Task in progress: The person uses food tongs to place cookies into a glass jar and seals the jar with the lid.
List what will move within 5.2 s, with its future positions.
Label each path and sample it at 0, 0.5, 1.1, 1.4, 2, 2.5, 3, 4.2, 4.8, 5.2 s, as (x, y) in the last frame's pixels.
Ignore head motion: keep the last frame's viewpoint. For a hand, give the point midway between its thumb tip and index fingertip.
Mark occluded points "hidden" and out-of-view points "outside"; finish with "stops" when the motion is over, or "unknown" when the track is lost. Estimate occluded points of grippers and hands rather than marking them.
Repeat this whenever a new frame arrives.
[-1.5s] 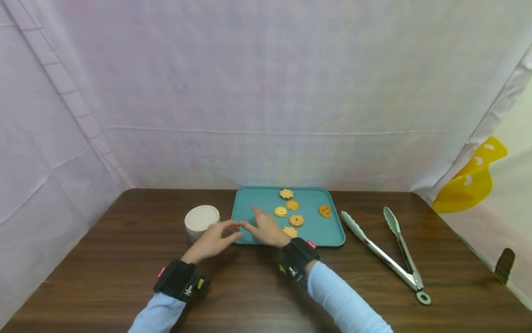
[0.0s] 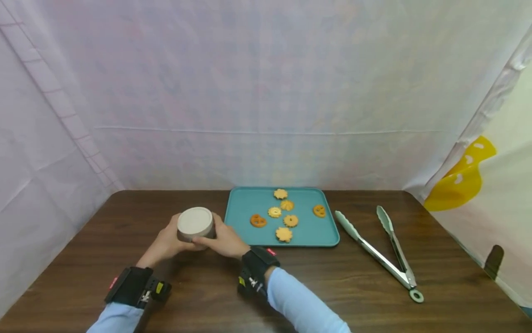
clear glass jar: (196, 236) (196, 237) (207, 236) (222, 238) (257, 252) (275, 263) (286, 266) stops
white round jar lid: (194, 221) (195, 223) (207, 222) (222, 224) (257, 239) (277, 252) (287, 257) stops
left hand: (192, 228) (191, 231) (202, 229) (219, 232) (253, 245) (274, 257) (284, 262) (288, 262) stops
right hand: (202, 223) (199, 225) (207, 223) (223, 223) (255, 236) (273, 252) (282, 256) (280, 251) (278, 254) (279, 255)

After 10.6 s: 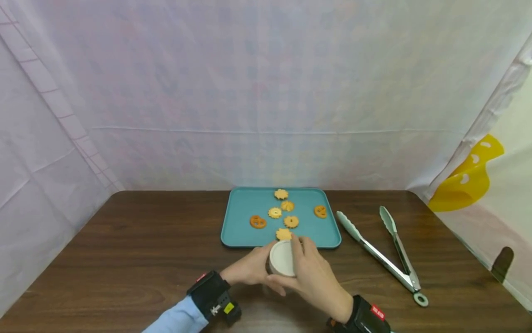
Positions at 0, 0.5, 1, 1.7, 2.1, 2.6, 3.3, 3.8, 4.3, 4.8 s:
white round jar lid: (287, 258) (288, 257) (296, 255) (331, 264) (333, 269) stops
right hand: (278, 255) (278, 255) (287, 251) (319, 262) (323, 268) (319, 268) (348, 239) (376, 251) stops

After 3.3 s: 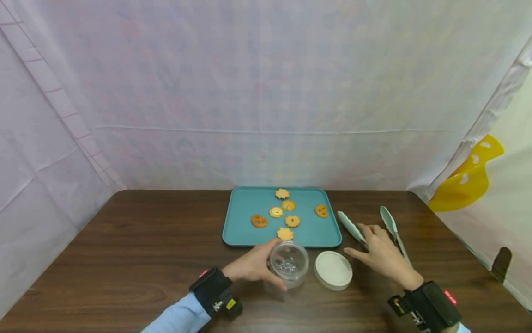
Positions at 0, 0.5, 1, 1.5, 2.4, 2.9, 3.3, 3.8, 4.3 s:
metal tongs with pale green tips: (388, 252) (388, 252) (388, 251) (387, 245) (362, 234) (346, 229) (340, 229) stops
right hand: (348, 238) (376, 251) (377, 251) (378, 249) (352, 232) (335, 229) (330, 228) stops

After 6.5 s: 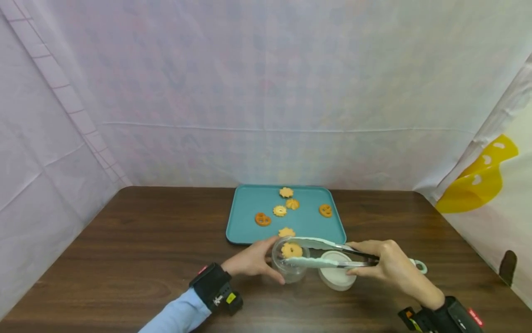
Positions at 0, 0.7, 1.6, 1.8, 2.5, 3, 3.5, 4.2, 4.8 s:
metal tongs with pale green tips: (353, 258) (354, 262) (358, 240) (353, 234) (335, 237) stops
round golden cookie with dark center: (291, 251) hidden (290, 275) stops
flower-shaped golden cookie: (286, 233) (286, 233) (286, 233) (286, 233) (286, 233) (286, 233) (290, 229) (292, 226) (293, 225)
right hand: (343, 258) (343, 261) (347, 239) (342, 232) (323, 236) stops

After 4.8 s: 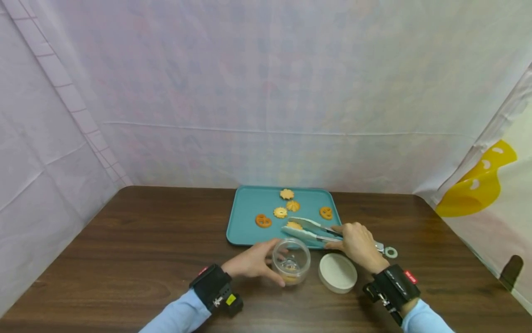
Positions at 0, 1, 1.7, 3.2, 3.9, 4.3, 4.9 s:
metal tongs with pale green tips: (339, 239) (359, 243) (362, 255) (351, 260) (359, 249) (374, 239) (371, 228)
flower-shaped golden cookie: (294, 227) (308, 224) (307, 240) (295, 254) (293, 264) stops
right hand: (325, 235) (346, 241) (351, 254) (338, 261) (348, 248) (358, 237) (357, 227)

